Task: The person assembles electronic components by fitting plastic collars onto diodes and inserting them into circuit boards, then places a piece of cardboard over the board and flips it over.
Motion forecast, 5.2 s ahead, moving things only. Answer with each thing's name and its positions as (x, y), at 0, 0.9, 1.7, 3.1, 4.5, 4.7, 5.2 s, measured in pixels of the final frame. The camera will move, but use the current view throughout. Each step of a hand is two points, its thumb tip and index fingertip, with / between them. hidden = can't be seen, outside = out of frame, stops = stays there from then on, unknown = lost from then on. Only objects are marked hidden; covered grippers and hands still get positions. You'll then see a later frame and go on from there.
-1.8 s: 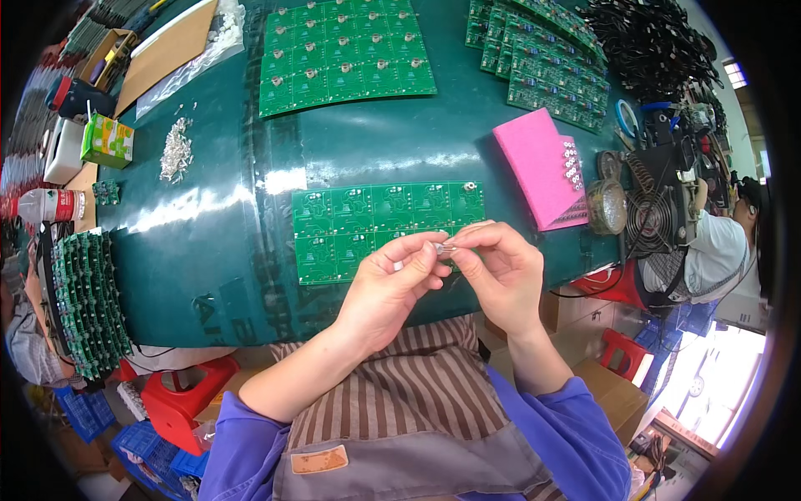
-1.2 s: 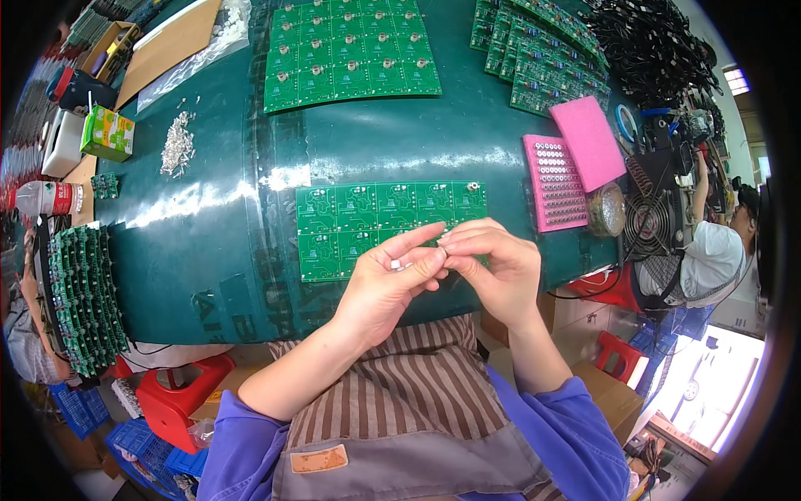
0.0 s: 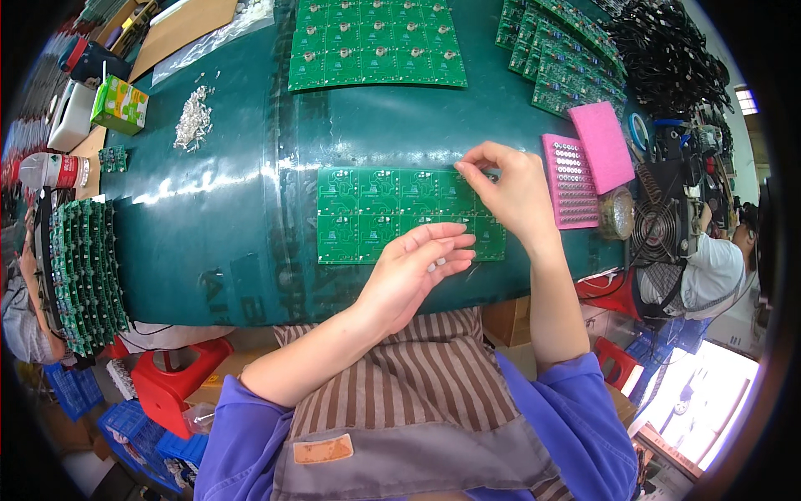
pink foam pad with a few diodes: (602, 145) (602, 145) (597, 142) (423, 252) (403, 262) stops
small metal diode: (457, 167) (457, 174) (424, 107) stops
bunch of white plastic collars: (436, 264) (435, 265) (418, 299) (363, 264) (370, 260) stops
left hand: (448, 237)/(460, 229) (449, 240)/(461, 232) (438, 274)/(451, 277) (373, 235)/(386, 226) (400, 243)/(411, 234) (399, 237)/(413, 230) (400, 242)/(408, 222)
right hand: (466, 166)/(470, 163) (466, 172)/(477, 174) (593, 145)/(626, 131) (410, 284)/(418, 270) (424, 255)/(423, 241) (426, 248)/(423, 237) (417, 252)/(414, 240)

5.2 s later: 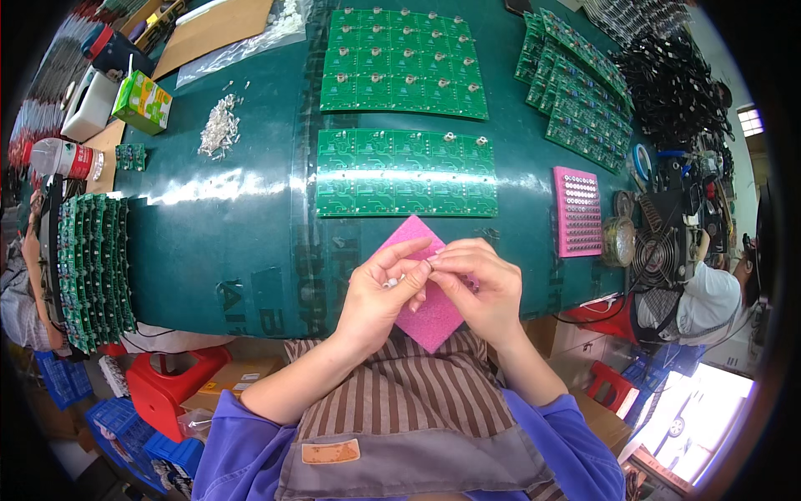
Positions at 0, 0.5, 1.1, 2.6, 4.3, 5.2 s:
small metal diode: (432, 261) (412, 126) (411, 125) (414, 134) stops
small metal diode: hidden hidden hidden (446, 261) (377, 126) (376, 132)
bunch of white plastic collars: (393, 281) (400, 285) (408, 291) (395, 278) hidden (402, 274)
left hand: (423, 263)/(429, 244) (415, 257)/(429, 245) (402, 247)/(426, 254) (425, 262)/(432, 254) (416, 254)/(436, 251) (427, 259)/(437, 247)
right hand: (438, 273)/(436, 262) (419, 125)/(421, 118) (420, 124)/(423, 120) (452, 269)/(453, 258) (385, 120)/(387, 116) (464, 272)/(472, 261)

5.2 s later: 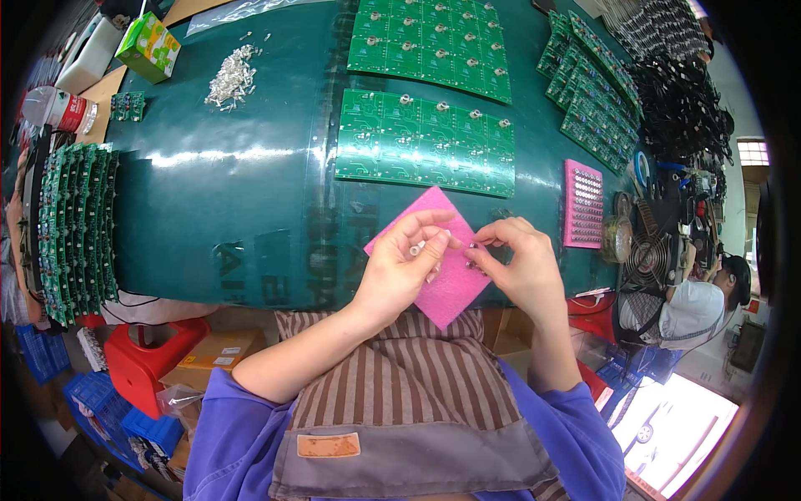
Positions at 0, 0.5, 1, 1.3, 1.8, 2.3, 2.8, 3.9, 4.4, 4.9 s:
small metal diode: (471, 247) (466, 242) (456, 238) (447, 207) (368, 82) (362, 87) (359, 89) (366, 94) stops
small metal diode: hidden hidden hidden hidden hidden hidden hidden (472, 266) (463, 246) (462, 244)
left hand: (445, 233)/(453, 223) (444, 235)/(452, 230) (447, 239)/(453, 230) (437, 231)/(442, 209) (433, 227)/(449, 219) (433, 224)/(453, 231) (442, 230)/(464, 237) (442, 234)/(455, 234) stops
right hand: (477, 250)/(485, 241) (473, 249)/(475, 238) (464, 247)/(466, 237) (456, 210)/(457, 196) (376, 82)/(379, 78) (373, 85)/(376, 82) (369, 90)/(379, 86) (480, 267)/(484, 260) (468, 251)/(473, 240) (470, 249)/(474, 238)

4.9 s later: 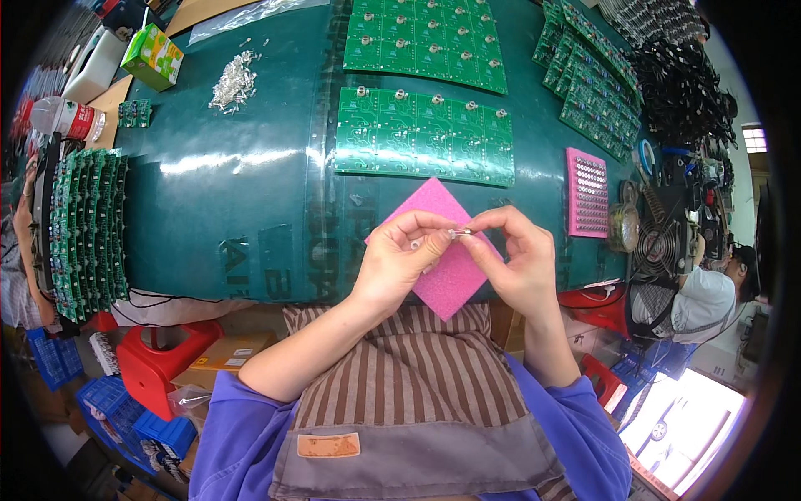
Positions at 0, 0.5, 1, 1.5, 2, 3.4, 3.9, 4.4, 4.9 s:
small metal diode: (461, 233) (453, 228) (360, 123) (359, 125) stops
small metal diode: hidden hidden hidden hidden hidden (465, 234) (457, 235) (404, 128) (397, 129)
left hand: (449, 231)/(452, 225) (448, 235)/(445, 209) (439, 227)/(443, 201) (437, 221)/(453, 210) (435, 218)/(454, 223) (446, 232)/(452, 222) (450, 234)/(451, 217) (437, 224)/(452, 214) (431, 212)/(455, 224)
right hand: (469, 239)/(473, 227) (462, 233)/(467, 224) (371, 122)/(373, 115) (372, 123)/(375, 116) (373, 130)/(376, 123) (472, 240)/(475, 227) (463, 237)/(463, 224) (414, 130)/(417, 121) (410, 129)/(412, 120)

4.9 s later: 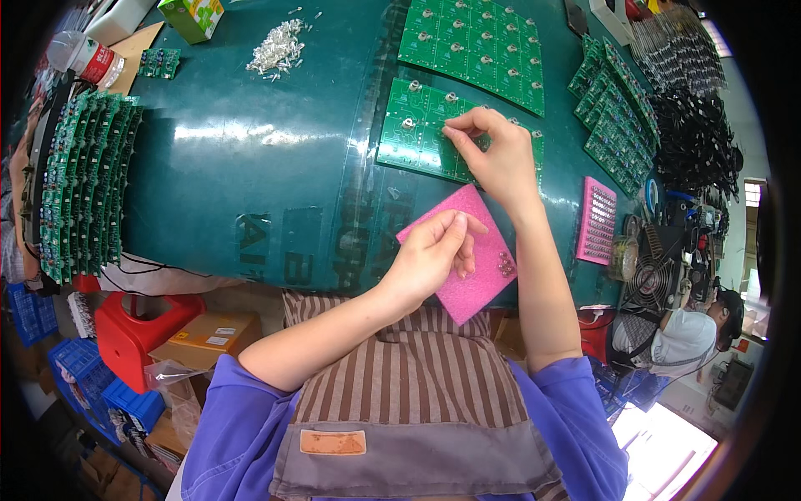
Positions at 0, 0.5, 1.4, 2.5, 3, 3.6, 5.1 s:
small metal diode: hidden hidden (502, 241) (483, 140) (478, 141) (478, 150) hidden
left hand: (463, 217)/(482, 231) (463, 219)/(478, 222) (483, 240)/(481, 229) (478, 229)/(480, 217) (455, 204)/(476, 210) (474, 216)/(488, 237) (473, 244)/(489, 247)
right hand: (453, 132)/(456, 124) (459, 141)/(467, 136) (506, 251)/(510, 246) (489, 143)/(491, 136) (484, 140)/(488, 135) (489, 154)/(496, 148) outside

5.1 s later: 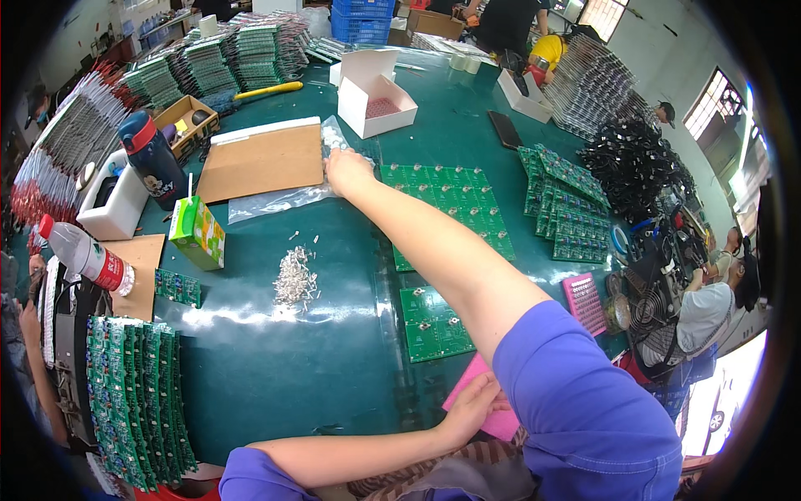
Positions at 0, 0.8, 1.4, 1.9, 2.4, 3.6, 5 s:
small metal diode: hidden hidden hidden hidden hidden (522, 383) (502, 310)
handful of white plastic collars: (333, 165) (333, 163) (380, 203) (453, 377) (462, 391) (481, 405) (476, 408)
left hand: (497, 383)/(509, 377) (497, 381)/(509, 376) (478, 363)/(507, 372) (459, 358)/(489, 357) (471, 371)/(492, 371) (485, 376)/(497, 378) (488, 380)/(497, 368)
right hand: (326, 160)/(338, 161) (333, 162)/(338, 163) (379, 207)/(397, 218) (452, 385)/(465, 373) (486, 396)/(486, 387) (527, 390)/(530, 383) (510, 318)/(511, 312)

